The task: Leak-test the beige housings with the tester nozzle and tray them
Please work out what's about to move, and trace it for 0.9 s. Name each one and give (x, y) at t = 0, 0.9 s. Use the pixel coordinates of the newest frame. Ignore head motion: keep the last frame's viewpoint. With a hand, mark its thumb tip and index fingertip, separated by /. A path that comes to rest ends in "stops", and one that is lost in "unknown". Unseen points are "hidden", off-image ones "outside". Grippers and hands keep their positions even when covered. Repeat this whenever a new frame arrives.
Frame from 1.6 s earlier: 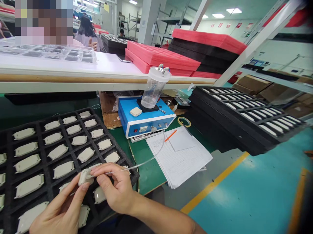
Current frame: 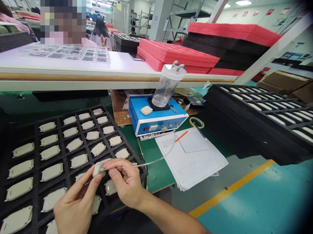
clear tester tube with nozzle: (155, 161) (158, 172)
black foam tray filled with housings: (71, 158) (84, 165)
left hand: (98, 174)/(92, 167) (40, 129)/(34, 126)
right hand: (110, 170)/(103, 170) (125, 178)/(120, 175)

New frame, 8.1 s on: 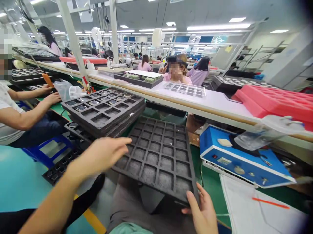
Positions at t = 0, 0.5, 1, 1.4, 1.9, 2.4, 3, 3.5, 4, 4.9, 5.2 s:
clear tester tube with nozzle: hidden hidden (215, 215) (249, 205) (246, 190) (243, 188) stops
empty black foam tray: (157, 155) (158, 141) stops
beige housing: hidden hidden (167, 140) (177, 161) (188, 155) stops
right hand: (189, 192)/(197, 183) (220, 192)/(229, 197) (222, 207)/(218, 217) (204, 180)/(195, 177) (205, 161)/(202, 159) (204, 163)/(203, 160) (204, 163)/(203, 160) (204, 163)/(203, 161) (204, 163)/(202, 160) (203, 160)/(199, 159) (203, 160)/(199, 158)

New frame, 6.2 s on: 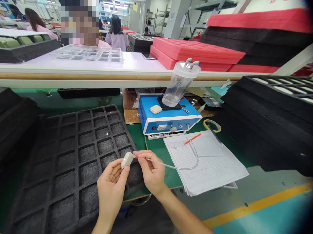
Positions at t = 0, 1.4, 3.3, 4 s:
clear tester tube with nozzle: (179, 169) (182, 174) (190, 172) (181, 172)
beige housing: (127, 160) (128, 160) hidden (162, 157)
beige housing: hidden hidden (57, 142) (124, 159)
left hand: (131, 166)/(125, 161) (131, 162)/(124, 158) (55, 149)/(60, 143) (129, 159)/(124, 153)
right hand: (140, 158)/(136, 158) (145, 159)/(141, 159) (153, 157)/(150, 155) (144, 163)/(141, 160)

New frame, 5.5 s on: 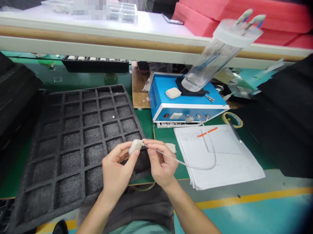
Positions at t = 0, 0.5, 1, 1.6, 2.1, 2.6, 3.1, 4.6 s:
clear tester tube with nozzle: (193, 167) (205, 167) (209, 168) (208, 168) stops

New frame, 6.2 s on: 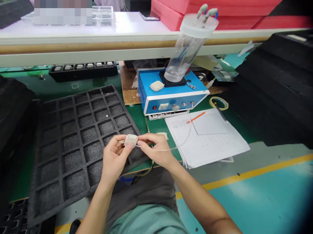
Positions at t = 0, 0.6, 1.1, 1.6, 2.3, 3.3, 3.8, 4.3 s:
clear tester tube with nozzle: (174, 149) (177, 155) (174, 144) stops
beige housing: (162, 136) (162, 136) (162, 136) (165, 133) (160, 132) (130, 135) (129, 143) (132, 144)
beige housing: (131, 140) (142, 140) (141, 148) stops
left hand: (135, 143)/(129, 139) (144, 144)/(140, 133) (149, 135)/(153, 127) (165, 137)/(167, 129) (172, 136)/(166, 128) (136, 134)/(128, 129) (130, 142)/(128, 136) (134, 145)/(132, 135)
right hand: (138, 142)/(133, 142) (163, 144)/(160, 145) (186, 138)/(182, 140) (186, 137)/(182, 137) (166, 135)/(160, 134) (181, 137)/(179, 138) (186, 135)/(187, 134) (144, 147)/(140, 149)

